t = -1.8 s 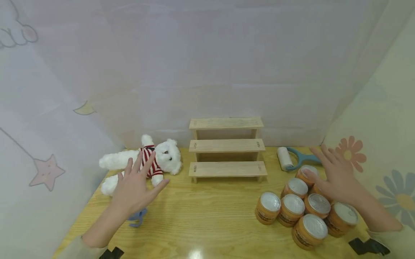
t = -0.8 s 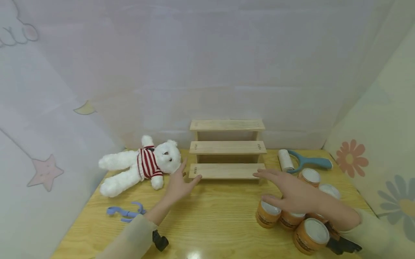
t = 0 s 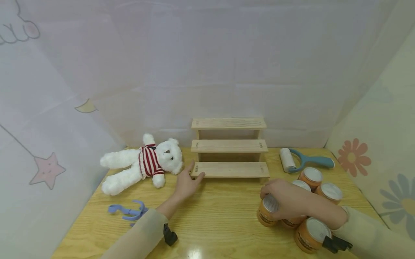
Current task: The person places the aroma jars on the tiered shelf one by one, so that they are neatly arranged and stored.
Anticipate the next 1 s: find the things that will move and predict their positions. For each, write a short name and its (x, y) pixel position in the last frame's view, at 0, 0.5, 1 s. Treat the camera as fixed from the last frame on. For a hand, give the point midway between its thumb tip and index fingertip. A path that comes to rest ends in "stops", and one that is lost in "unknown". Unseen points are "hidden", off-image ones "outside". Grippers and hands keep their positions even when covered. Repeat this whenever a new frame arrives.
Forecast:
orange aroma jar with silver lid: (268, 211) (268, 195) (266, 162)
right hand: (258, 209) (259, 190) (258, 157)

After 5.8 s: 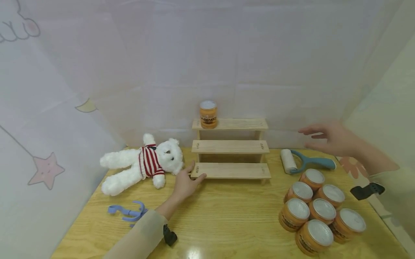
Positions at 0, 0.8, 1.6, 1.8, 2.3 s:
orange aroma jar with silver lid: (313, 180) (313, 180) (313, 180) (313, 175) (308, 154)

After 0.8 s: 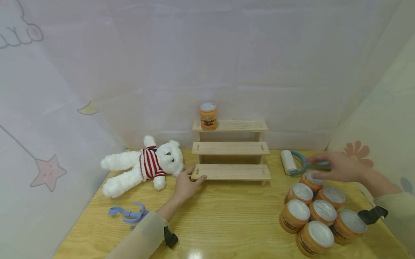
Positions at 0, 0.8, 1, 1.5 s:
orange aroma jar with silver lid: (313, 181) (313, 181) (313, 176) (308, 155)
right hand: (302, 170) (303, 179) (305, 172) (303, 151)

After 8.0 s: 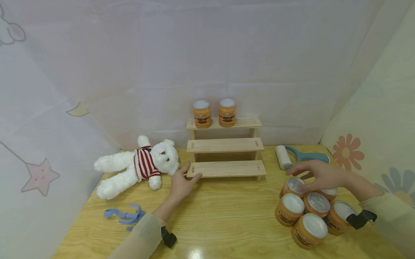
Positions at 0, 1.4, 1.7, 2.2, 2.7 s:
orange aroma jar with silver lid: (293, 190) (293, 180) (293, 168) (286, 154) (273, 126)
right hand: (287, 180) (288, 177) (288, 165) (281, 148) (268, 121)

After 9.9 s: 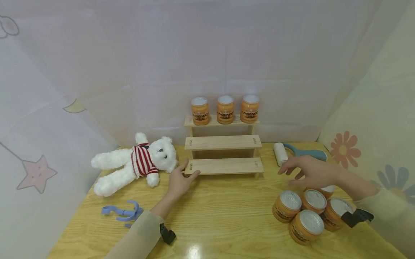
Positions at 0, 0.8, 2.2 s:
orange aroma jar with silver lid: (287, 206) (285, 206) (255, 145)
right hand: (277, 179) (275, 204) (250, 141)

